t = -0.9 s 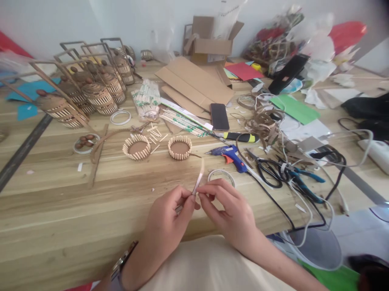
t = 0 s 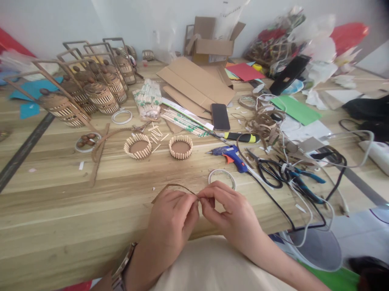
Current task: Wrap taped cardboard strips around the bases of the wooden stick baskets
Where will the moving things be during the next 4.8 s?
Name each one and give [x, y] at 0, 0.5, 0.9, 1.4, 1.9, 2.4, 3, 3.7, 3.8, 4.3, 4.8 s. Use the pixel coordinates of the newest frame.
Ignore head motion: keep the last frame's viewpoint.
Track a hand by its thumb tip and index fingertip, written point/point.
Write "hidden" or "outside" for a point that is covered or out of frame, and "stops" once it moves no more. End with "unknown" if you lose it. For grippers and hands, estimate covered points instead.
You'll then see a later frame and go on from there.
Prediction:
taped cardboard strip: [181, 186] [182, 182] [202, 177] [204, 175] [209, 181] [206, 181] [192, 173] [185, 185] [191, 180] [202, 178] [202, 177]
left hand: [192, 200]/[197, 209] [193, 200]/[198, 208] [192, 201]/[197, 209] [193, 201]/[199, 206] [200, 202]/[202, 209] [194, 198]/[199, 209] [194, 201]/[200, 205] [198, 205]/[204, 210] [197, 207]/[204, 212] [191, 206]/[197, 208] [190, 207]/[199, 210]
right hand: [205, 198]/[197, 205] [205, 198]/[198, 205] [266, 155]/[261, 157] [256, 159]/[252, 159] [208, 195]/[210, 199] [235, 169]/[224, 174] [209, 199]/[202, 201] [212, 201]/[204, 207] [217, 195]/[210, 204] [284, 153]/[287, 154] [288, 151]/[280, 149]

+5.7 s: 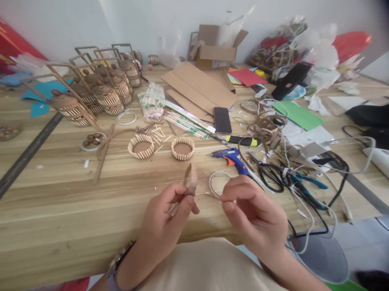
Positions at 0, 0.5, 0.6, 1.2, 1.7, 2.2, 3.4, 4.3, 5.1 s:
taped cardboard strip: [192, 178] [197, 203] [192, 186] [178, 188] [175, 176] [179, 179] [179, 178] [192, 179] [183, 208]
left hand: [190, 194]/[193, 205] [178, 200]/[175, 182] [143, 186]/[152, 167] [173, 179]/[177, 180] [177, 184]/[182, 191] [179, 192]/[190, 200] [177, 193]/[184, 206] [182, 192]/[186, 200] [160, 190]/[163, 196]
right hand: [221, 197]/[219, 202] [210, 194]/[205, 191] [210, 189]/[209, 185] [184, 196]/[187, 193] [185, 186]/[177, 188] [191, 189]/[188, 194] [247, 148]/[244, 148] [197, 188]/[194, 194] [233, 162]/[224, 169]

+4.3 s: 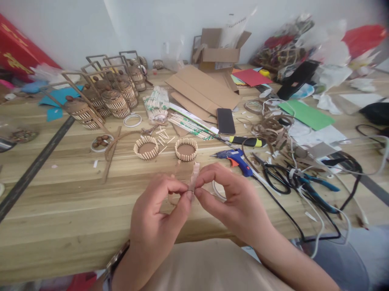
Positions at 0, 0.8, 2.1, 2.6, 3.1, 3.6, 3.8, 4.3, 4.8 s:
taped cardboard strip: [194, 178] [185, 203] [202, 211] [246, 213] [232, 203] [202, 221] [209, 218] [212, 222] [226, 226]
round wooden stick basket: [186, 149] [186, 149] [186, 149] [196, 156] [203, 215] [198, 226] [198, 228] [200, 235] [202, 238]
left hand: [185, 191]/[188, 198] [164, 186]/[166, 193] [189, 180]/[193, 173] [194, 162]/[194, 162] [186, 211]/[178, 212] [198, 219]/[195, 222] [203, 215]/[194, 229] [205, 221]/[190, 237] unknown
right hand: [199, 186]/[196, 192] [235, 162]/[226, 169] [209, 212]/[203, 209] [244, 207]/[249, 215] [234, 202]/[240, 208] [209, 221]/[213, 223] [215, 211]/[219, 220] [214, 219]/[220, 226] [232, 230]/[245, 233]

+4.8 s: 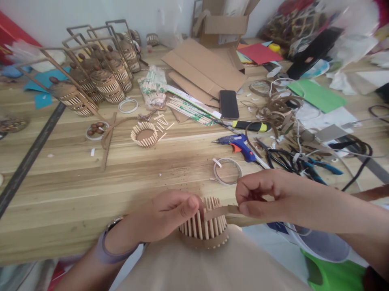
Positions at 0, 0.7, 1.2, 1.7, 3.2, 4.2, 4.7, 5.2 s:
taped cardboard strip: [230, 210] [231, 217] [228, 216] [222, 219] [219, 208] [220, 214] [223, 203] [221, 224]
round wooden stick basket: [206, 223] [209, 226] [215, 228] [213, 221] [205, 210] [206, 213] [205, 207] [199, 210]
right hand: [236, 215]/[249, 217] [233, 217]/[245, 222] [232, 210]/[225, 211] [233, 215]/[229, 224] [221, 205]/[215, 213] [224, 206]/[222, 215] [222, 202]/[214, 203] [234, 224]/[224, 226]

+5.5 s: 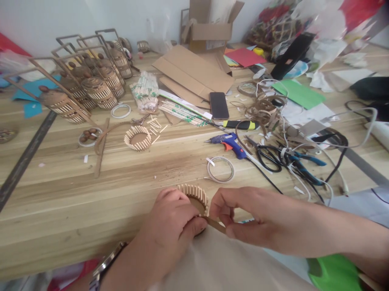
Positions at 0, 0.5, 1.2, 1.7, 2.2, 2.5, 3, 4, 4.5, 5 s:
taped cardboard strip: [214, 224] [216, 217] [210, 211] [216, 207] [213, 205] [211, 197] [205, 199] [207, 219] [214, 209] [209, 221]
round wooden stick basket: [191, 206] [193, 205] [195, 205] [197, 210] [198, 198] [194, 197] [193, 197] [199, 210] [201, 208] [202, 216]
left hand: [203, 216]/[197, 231] [208, 220]/[203, 236] [209, 216]/[208, 226] [208, 220]/[199, 238] [205, 211]/[205, 218] [206, 202]/[204, 216] [199, 202]/[193, 220] [203, 229]/[203, 234] [202, 218]/[193, 235] [198, 230]/[192, 242]
right hand: [230, 227]/[223, 229] [227, 206]/[208, 203] [216, 206]/[208, 215] [222, 199]/[212, 197] [220, 200]/[213, 207] [215, 200]/[205, 198] [224, 200]/[203, 203] [214, 206]/[212, 217] [230, 198]/[222, 199] [221, 202]/[216, 215]

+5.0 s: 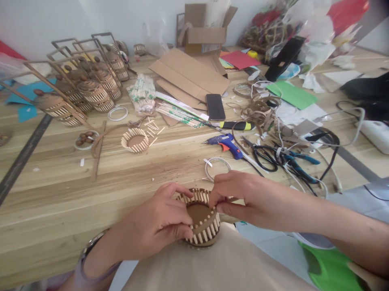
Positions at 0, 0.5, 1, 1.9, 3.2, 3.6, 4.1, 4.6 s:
taped cardboard strip: [207, 222] [208, 198] [210, 209] [210, 229] [200, 213] [199, 210] [202, 204] [192, 192]
round wooden stick basket: [199, 217] [195, 202] [197, 206] [197, 227] [200, 213] [199, 209] [192, 190] [185, 175]
left hand: [196, 231]/[190, 244] [201, 204]/[196, 222] [193, 216]/[188, 231] [198, 244]/[202, 248] [197, 212]/[189, 228] [193, 212]/[187, 224] [199, 207]/[192, 212] [186, 190]/[191, 192]
right hand: [218, 203]/[213, 216] [222, 211]/[207, 199] [230, 202]/[233, 213] [215, 210]/[212, 216] [204, 214]/[210, 219] [207, 212]/[203, 208] [200, 207]/[201, 206] [196, 183]/[195, 189]

